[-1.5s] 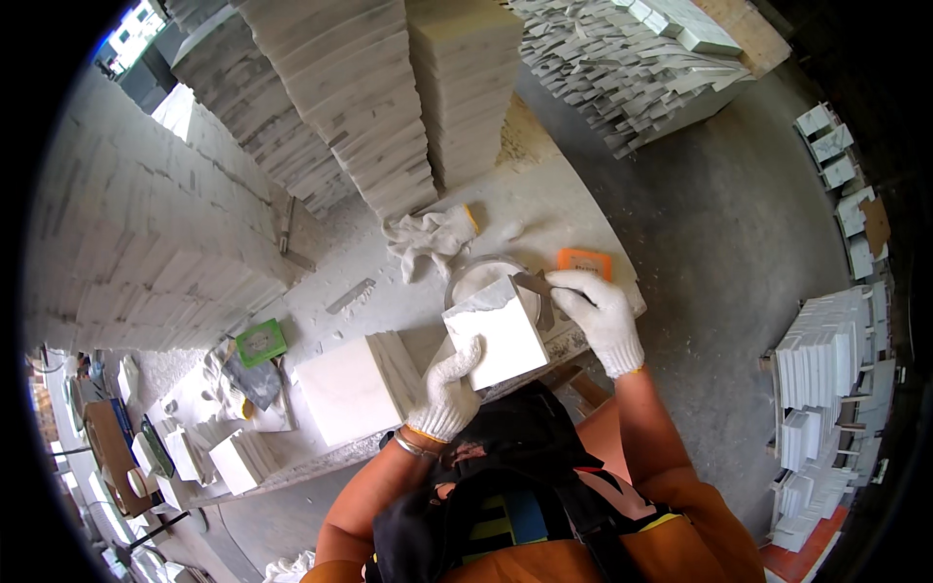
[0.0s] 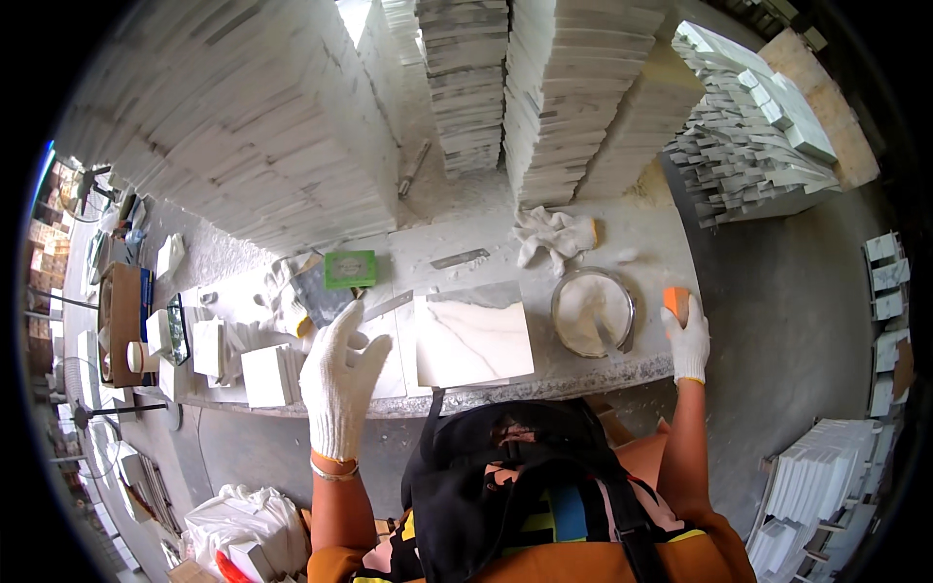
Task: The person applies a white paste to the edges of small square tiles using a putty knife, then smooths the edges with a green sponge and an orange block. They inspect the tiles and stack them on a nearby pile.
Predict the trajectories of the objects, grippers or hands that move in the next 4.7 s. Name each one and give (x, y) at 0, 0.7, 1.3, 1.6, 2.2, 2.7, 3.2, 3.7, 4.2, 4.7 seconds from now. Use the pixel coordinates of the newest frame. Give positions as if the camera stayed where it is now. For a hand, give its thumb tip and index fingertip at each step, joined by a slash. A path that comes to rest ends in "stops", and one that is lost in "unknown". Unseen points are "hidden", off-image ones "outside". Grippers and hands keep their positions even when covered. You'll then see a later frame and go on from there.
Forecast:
green sanding sponge: (350, 268) (359, 268) (411, 268) (521, 305) (542, 326) (532, 327) (530, 266) (532, 302) (534, 355) (529, 300)
orange sanding block: (676, 303) (656, 318) (661, 314) stops
left hand: (383, 346)/(357, 308) (368, 298)/(344, 252) (399, 306)/(385, 215) (520, 361)/(491, 205) (502, 389)/(458, 274) (499, 380)/(464, 275) (500, 375)/(464, 276) (498, 378)/(462, 276) stops
right hand: (666, 312)/(691, 298) (657, 300)/(667, 273) (601, 326)/(619, 258) (534, 332)/(523, 242) (546, 341)/(559, 277) (534, 350)/(550, 278) (532, 310)/(548, 235) (534, 342)/(540, 263) (536, 386)/(545, 315) (530, 338)/(536, 264)

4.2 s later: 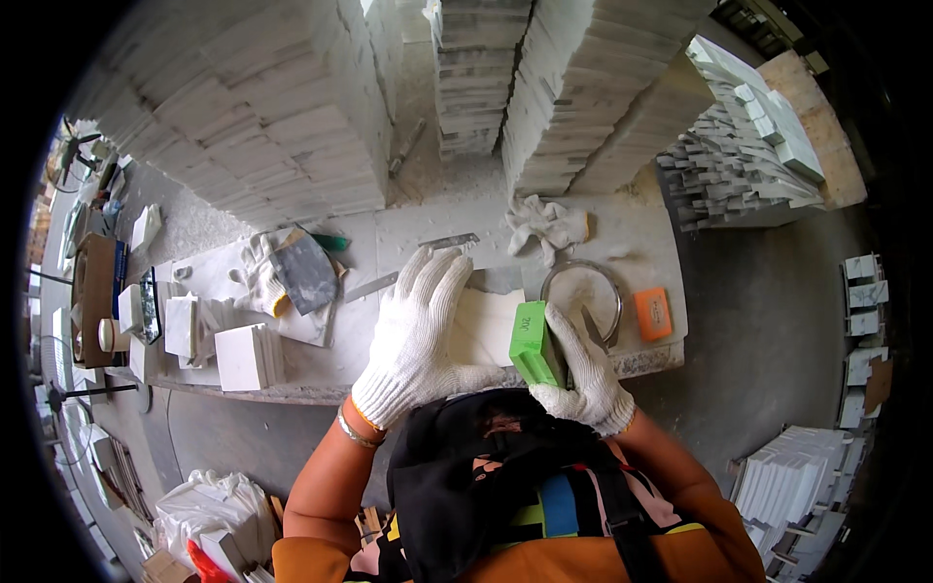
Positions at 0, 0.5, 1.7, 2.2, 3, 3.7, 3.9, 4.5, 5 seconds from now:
green sanding sponge: (535, 345) (530, 289) (550, 318) (537, 332) (526, 344) (478, 240) (447, 240) stops
right hand: (531, 378)/(549, 305) (527, 329)/(541, 253) (538, 337)/(554, 271) (532, 359)/(550, 285) (527, 380)/(532, 306) (528, 253)/(515, 227) (505, 278)/(495, 247) (547, 344)/(540, 281) (567, 384)/(544, 355)

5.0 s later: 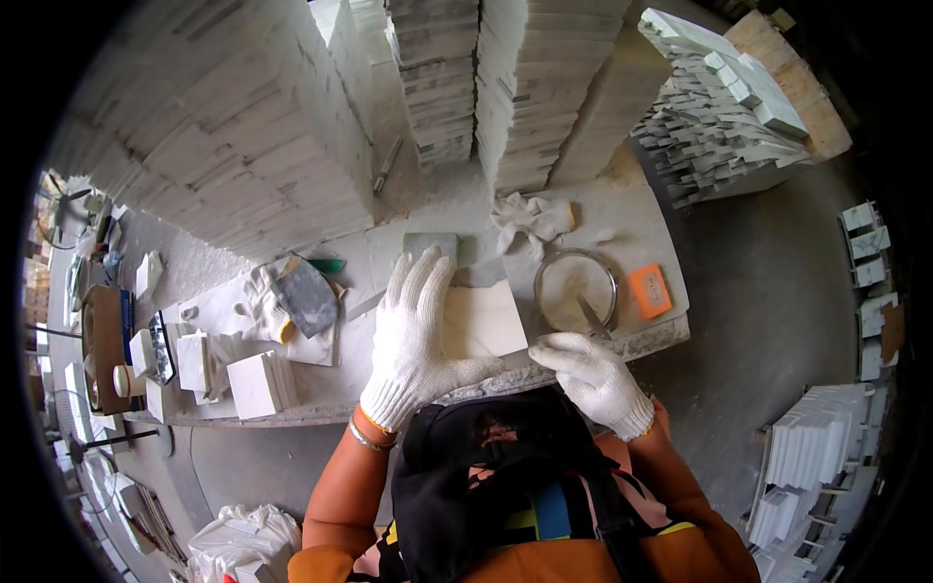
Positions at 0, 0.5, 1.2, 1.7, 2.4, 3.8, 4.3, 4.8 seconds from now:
white marble tile with grey edge patch: (477, 312) (468, 312) (581, 329) (604, 337) (598, 334) (574, 342) (581, 345) (584, 341)
metal putty knife: (592, 316) (592, 316) hidden hidden (588, 297) (602, 322) hidden hidden
left hand: (488, 358)/(445, 259) (484, 368)/(435, 263) (576, 356)/(559, 328) (593, 346)/(579, 320) (590, 327)/(586, 306) (559, 346)/(549, 313) (568, 343)/(566, 308) (572, 350)/(559, 316)
right hand: (567, 370)/(538, 344) (513, 353)/(512, 351) (623, 338)/(633, 314) (637, 321)/(631, 301) (639, 305)/(617, 296) (647, 300)/(638, 290) (641, 325)/(619, 284) (627, 334)/(616, 280)

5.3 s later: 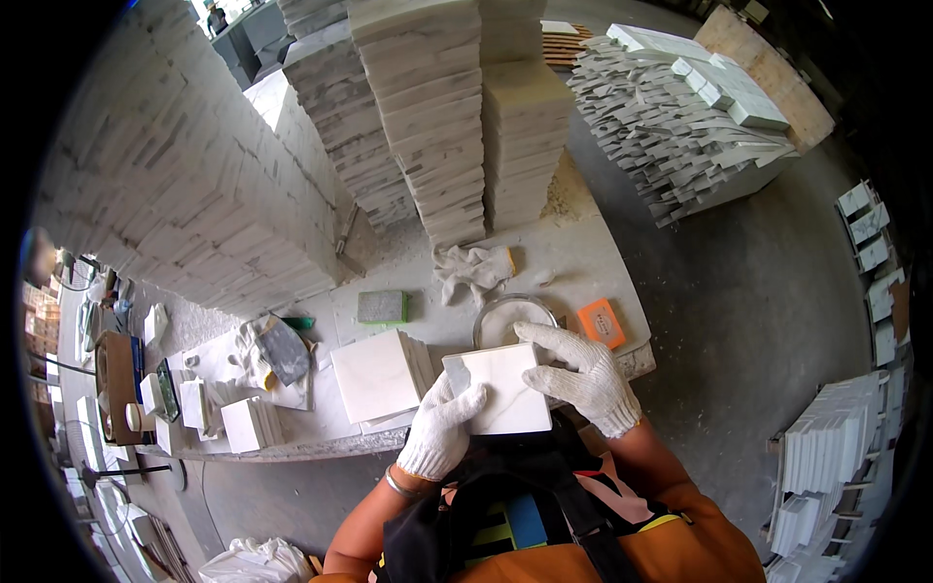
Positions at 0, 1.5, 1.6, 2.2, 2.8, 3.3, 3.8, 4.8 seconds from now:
white marble tile with grey edge patch: (499, 389) (395, 378) (396, 378) (399, 375) (400, 376) (409, 379) (403, 373) (400, 370)
metal putty knife: hidden (447, 396) (450, 395) (468, 379) hidden hidden hidden hidden
left hand: (482, 388)/(487, 360) (385, 368)/(371, 324) (384, 366)/(365, 320) (429, 430)/(376, 346) (418, 419)/(377, 349) (436, 404)/(379, 352) (425, 423)/(367, 367) (423, 413)/(373, 356)
right hand: (528, 381)/(523, 330) (452, 409)/(428, 351) (454, 407)/(431, 354) (477, 396)/(451, 354) (525, 359)/(512, 341) (434, 395)/(421, 327) (436, 348)/(427, 341) (447, 372)/(442, 374)

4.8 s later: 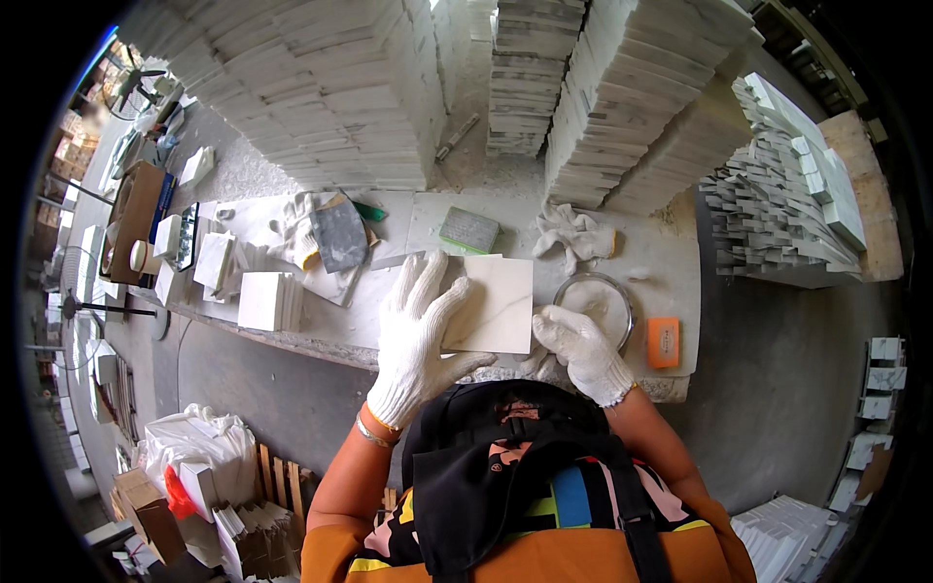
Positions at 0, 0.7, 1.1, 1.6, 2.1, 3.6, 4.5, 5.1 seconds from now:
white marble tile with grey edge patch: (485, 305) (517, 319) (517, 289) (517, 283) (519, 289) (537, 287) (536, 288) (527, 288)
left hand: (487, 358)/(465, 280) (459, 325)/(475, 294) (476, 306)/(495, 291) (467, 300)/(489, 283) (461, 302)/(490, 283) (426, 272)/(514, 275) (458, 286)/(496, 291) (479, 318)/(504, 271)
right hand: (534, 327)/(520, 325) (572, 300)/(550, 297) (558, 333)/(532, 313) (585, 323)/(565, 303) (562, 344)/(555, 320) (579, 333)/(567, 305) (574, 337)/(564, 315) (548, 353)/(553, 318)

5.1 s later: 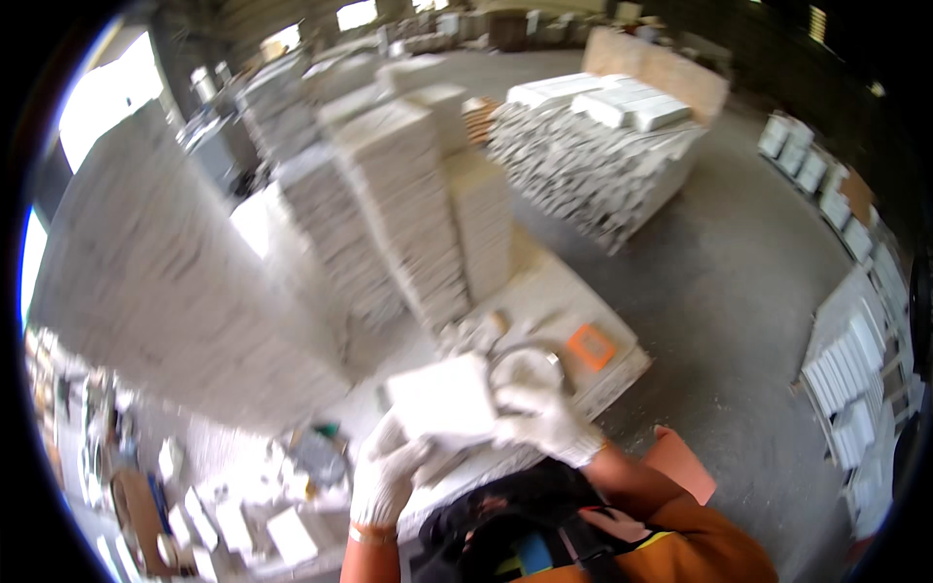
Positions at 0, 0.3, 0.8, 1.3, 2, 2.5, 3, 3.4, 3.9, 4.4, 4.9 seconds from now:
white marble tile with grey edge patch: (445, 401) (460, 402) (414, 388) (377, 341) (402, 336) stops
left hand: (427, 441)/(424, 402) (436, 451)/(440, 397) (393, 434)/(401, 384) (369, 362)/(373, 345) (397, 352)/(401, 342) (405, 364)/(385, 351) (402, 364)/(381, 342) (400, 359)/(378, 354) (396, 355)/(394, 357) stops
right hand: (493, 427)/(480, 405) (515, 422)/(504, 395) (520, 396)/(503, 381) (543, 387)/(530, 378) (545, 376)/(535, 369) (545, 379)/(538, 373) stops

